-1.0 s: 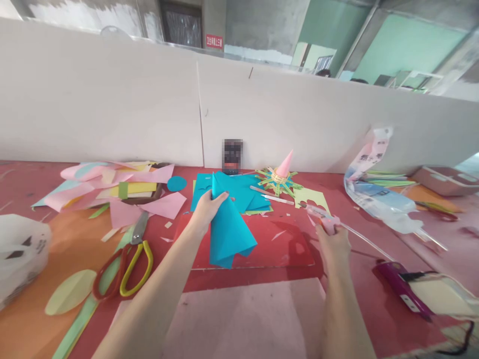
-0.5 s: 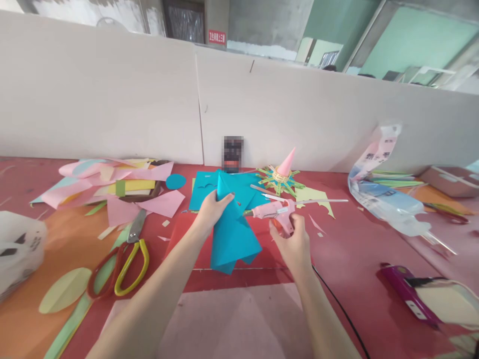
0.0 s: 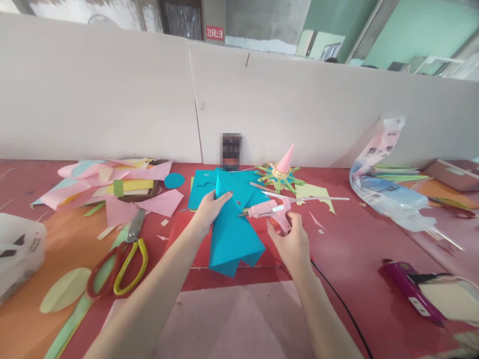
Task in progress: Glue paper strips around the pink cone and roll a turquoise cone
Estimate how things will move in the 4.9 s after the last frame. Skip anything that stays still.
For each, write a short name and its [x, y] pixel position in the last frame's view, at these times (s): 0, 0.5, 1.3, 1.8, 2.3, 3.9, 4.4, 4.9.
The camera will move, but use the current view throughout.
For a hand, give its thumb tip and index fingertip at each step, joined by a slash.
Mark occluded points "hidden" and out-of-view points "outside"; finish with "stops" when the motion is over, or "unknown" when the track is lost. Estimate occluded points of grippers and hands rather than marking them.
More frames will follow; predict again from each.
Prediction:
pink hot glue gun: [273, 210] [270, 212] [267, 213] [262, 213] [266, 212] [265, 213] [269, 211] [273, 209]
left hand: [234, 192]/[233, 192] [233, 192]/[232, 193] [229, 191]/[227, 193] [225, 190]/[225, 192] stops

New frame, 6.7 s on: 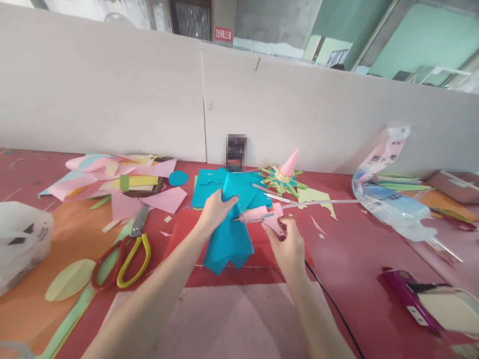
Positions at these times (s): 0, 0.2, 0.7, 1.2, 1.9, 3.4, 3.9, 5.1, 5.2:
pink hot glue gun: [266, 215] [264, 216] [262, 217] [267, 214] [285, 209] [288, 215] [288, 206] [262, 218] [262, 218]
right hand: [266, 227]/[276, 223] [265, 227]/[276, 224] [262, 228]/[272, 224] [265, 226]/[276, 223] [278, 221]/[288, 220] [281, 223]/[294, 221] [283, 219]/[291, 213] [269, 229]/[272, 224] [269, 229]/[272, 224]

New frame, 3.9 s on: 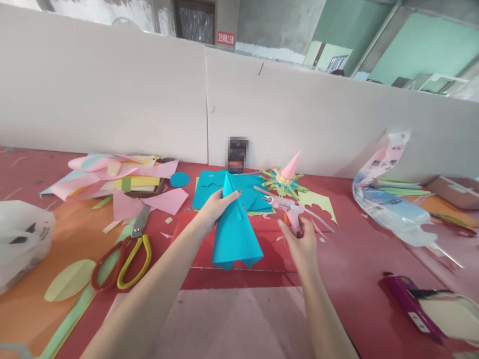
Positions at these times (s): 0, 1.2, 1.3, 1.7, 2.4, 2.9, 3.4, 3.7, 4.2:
turquoise paper cone: [235, 227] [225, 235] stops
pink hot glue gun: [290, 209] [263, 220] stops
left hand: [241, 191]/[239, 192] [240, 202]/[237, 203] stops
right hand: [284, 222]/[292, 217] [270, 232]/[274, 227] [271, 232]/[274, 227] [269, 232]/[272, 226] [269, 231]/[272, 225] [270, 232]/[273, 225] [270, 231]/[273, 224] [266, 234]/[270, 226] [266, 232]/[270, 225]

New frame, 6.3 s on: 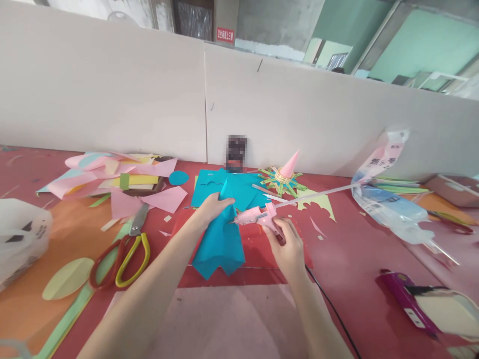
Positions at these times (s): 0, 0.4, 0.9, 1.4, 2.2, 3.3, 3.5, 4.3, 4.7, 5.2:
turquoise paper cone: [223, 229] [223, 228] [224, 227] [226, 212] [242, 206] [238, 214] stops
pink hot glue gun: [260, 216] [312, 213] [306, 221] stops
right hand: [268, 229]/[271, 223] [309, 219]/[313, 221] [304, 221]/[303, 218] [238, 191]/[232, 200] [250, 187]/[244, 186] [245, 199]/[243, 190] [244, 200]/[243, 189] [246, 191]/[243, 189] stops

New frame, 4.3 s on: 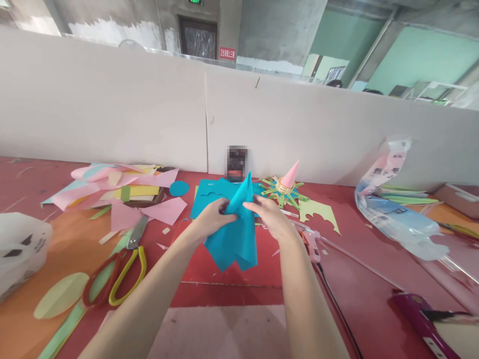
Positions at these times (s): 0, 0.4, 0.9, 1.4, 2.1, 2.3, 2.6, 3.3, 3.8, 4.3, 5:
turquoise paper cone: [237, 227] [236, 227] [238, 227] [236, 227] [237, 229] [237, 229] [238, 229] [238, 230] [237, 230] [237, 227] [245, 210]
left hand: [237, 215]/[235, 210] [240, 217]/[236, 209] [241, 217]/[237, 209] [240, 217]/[237, 210] [243, 217]/[238, 211] [243, 218]/[239, 211] [242, 216]/[238, 211] [241, 219]/[237, 213] [243, 218]/[237, 212] [243, 215]/[238, 211] [235, 207]/[234, 198]
right hand: [244, 204]/[242, 202] [243, 204]/[241, 203] [242, 204]/[239, 201] [242, 204]/[241, 201] [242, 204]/[241, 202] [242, 204]/[241, 202] [243, 204]/[241, 201] [243, 204]/[242, 203] [243, 204]/[242, 203] [244, 203]/[242, 201] [259, 185]/[254, 186]

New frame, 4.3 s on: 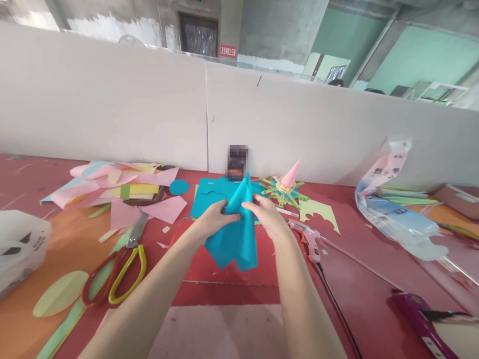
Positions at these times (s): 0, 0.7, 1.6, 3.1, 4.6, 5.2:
turquoise paper cone: [237, 226] [245, 210] [239, 229] [240, 254] [226, 242] [228, 257]
left hand: [243, 215]/[238, 211] [235, 206]/[234, 197] [239, 209]/[241, 211] [247, 206]/[253, 211] [242, 208]/[243, 207] [251, 219]/[254, 225]
right hand: [244, 202]/[242, 200] [260, 184]/[255, 185] [250, 189]/[246, 189] [251, 188]/[239, 191] [249, 196]/[251, 188] [245, 191]/[237, 195]

